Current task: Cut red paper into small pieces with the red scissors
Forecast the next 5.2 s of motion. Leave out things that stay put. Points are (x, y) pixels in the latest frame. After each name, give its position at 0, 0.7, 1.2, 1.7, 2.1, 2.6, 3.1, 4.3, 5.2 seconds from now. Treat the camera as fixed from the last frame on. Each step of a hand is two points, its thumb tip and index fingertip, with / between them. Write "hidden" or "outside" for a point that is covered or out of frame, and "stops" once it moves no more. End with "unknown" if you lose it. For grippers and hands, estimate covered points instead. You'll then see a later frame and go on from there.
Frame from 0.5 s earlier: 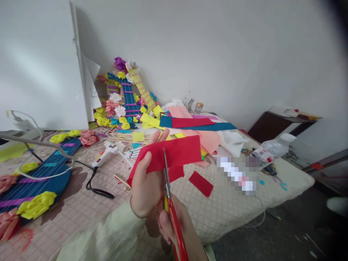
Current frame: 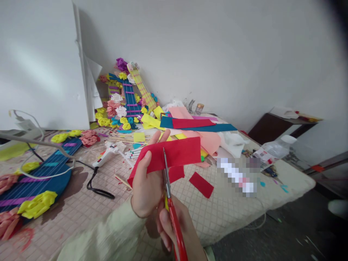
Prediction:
red and yellow scissors: (169, 199) (168, 199) (168, 199) (168, 198) (171, 199) (174, 197) (175, 196) (175, 188) (179, 183)
left hand: (149, 147)/(159, 131) (147, 150)/(160, 133) (147, 149)/(159, 133) (145, 147)/(161, 134) (149, 149)/(160, 134) (152, 153)/(162, 136) (153, 154)/(163, 137) (157, 150)/(165, 139) unknown
right hand: (160, 208)/(161, 218) (158, 208)/(159, 221) (158, 206)/(157, 221) (159, 207)/(157, 221) (164, 206)/(159, 222) (165, 206)/(163, 218) (168, 202)/(164, 221) (171, 190)/(166, 209) (178, 171)/(172, 191)

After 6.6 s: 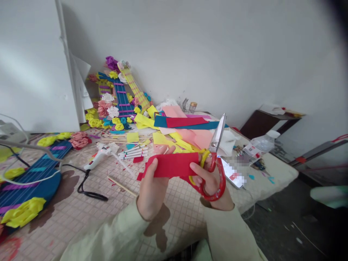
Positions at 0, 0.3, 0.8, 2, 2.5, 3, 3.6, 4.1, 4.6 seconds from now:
red and yellow scissors: (212, 159) (217, 153) (185, 197) (163, 192) hidden hidden (163, 192) stops
long red paper strip: (170, 165) (163, 160) (144, 147) (153, 154) stops
left hand: (156, 156)/(164, 145) (155, 152)/(160, 141) (137, 140)/(143, 127) (146, 147)/(152, 133) stops
right hand: (190, 164)/(198, 163) (195, 156)/(203, 156) (174, 213)/(170, 211) (145, 214)/(151, 205) unknown

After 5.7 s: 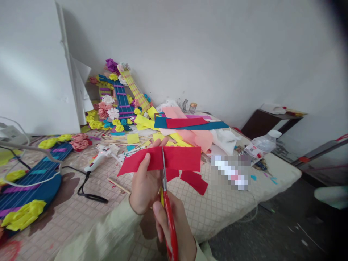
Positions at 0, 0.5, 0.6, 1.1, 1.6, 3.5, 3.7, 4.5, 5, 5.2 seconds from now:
red and yellow scissors: (165, 194) (165, 192) (165, 192) (166, 192) (170, 189) (202, 154) (204, 153) (194, 162) (187, 175) (181, 181)
long red paper strip: (155, 159) (155, 158) (155, 158) (155, 159) (142, 160) (133, 143) (128, 141) (148, 153) (126, 140) (110, 136)
red paper rectangle: hidden hidden hidden hidden (180, 167) hidden hidden (172, 194) stops
left hand: (149, 151)/(157, 138) (149, 151)/(158, 138) (149, 151)/(158, 138) (152, 151)/(159, 139) (155, 151)/(161, 143) (131, 134)/(143, 126) (125, 133)/(137, 124) (146, 145)/(156, 136) (122, 134)/(134, 124) (103, 128)/(116, 116)

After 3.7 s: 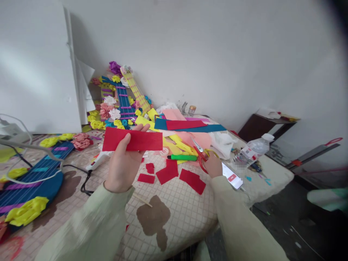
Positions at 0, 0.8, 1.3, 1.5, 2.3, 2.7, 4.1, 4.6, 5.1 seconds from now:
red and yellow scissors: (202, 154) (193, 161) (186, 175) (180, 180) (201, 162) (219, 162) hidden hidden hidden
long red paper strip: (133, 141) (152, 151) (132, 139) (119, 134) (120, 134) (139, 143) (148, 145) (153, 149) (139, 140)
red paper rectangle: hidden (171, 192) (171, 192) (172, 192) (178, 180) stops
left hand: (131, 132)/(141, 125) (149, 144)/(158, 137) (128, 133)/(139, 125) (111, 128)/(123, 117) (110, 128)/(122, 117) (134, 137)/(146, 128) (131, 140)/(143, 127) (141, 144)/(151, 133) (123, 135)/(137, 124)
right hand: (203, 157)/(205, 153) (179, 165)/(184, 167) (179, 179)/(185, 177) (179, 184)/(179, 179) (195, 166)/(197, 163) (204, 160)/(208, 165) unknown

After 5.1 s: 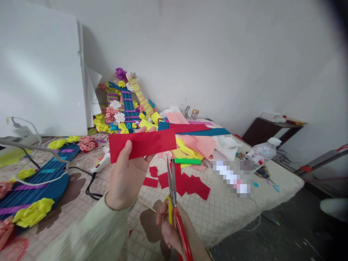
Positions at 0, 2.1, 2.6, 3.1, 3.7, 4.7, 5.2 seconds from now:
red and yellow scissors: hidden (183, 140) (195, 155) (209, 173) (217, 186) (180, 212) (183, 212)

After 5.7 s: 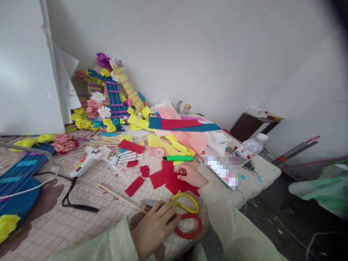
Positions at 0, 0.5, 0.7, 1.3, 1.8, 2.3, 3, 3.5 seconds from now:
red paper rectangle: (175, 183) (174, 184) (170, 169) stops
right hand: (179, 176)/(177, 174) (178, 175)/(178, 176) (177, 166)/(176, 168) (167, 168)/(168, 168) (183, 176)/(181, 171) (186, 180)/(184, 177) stops

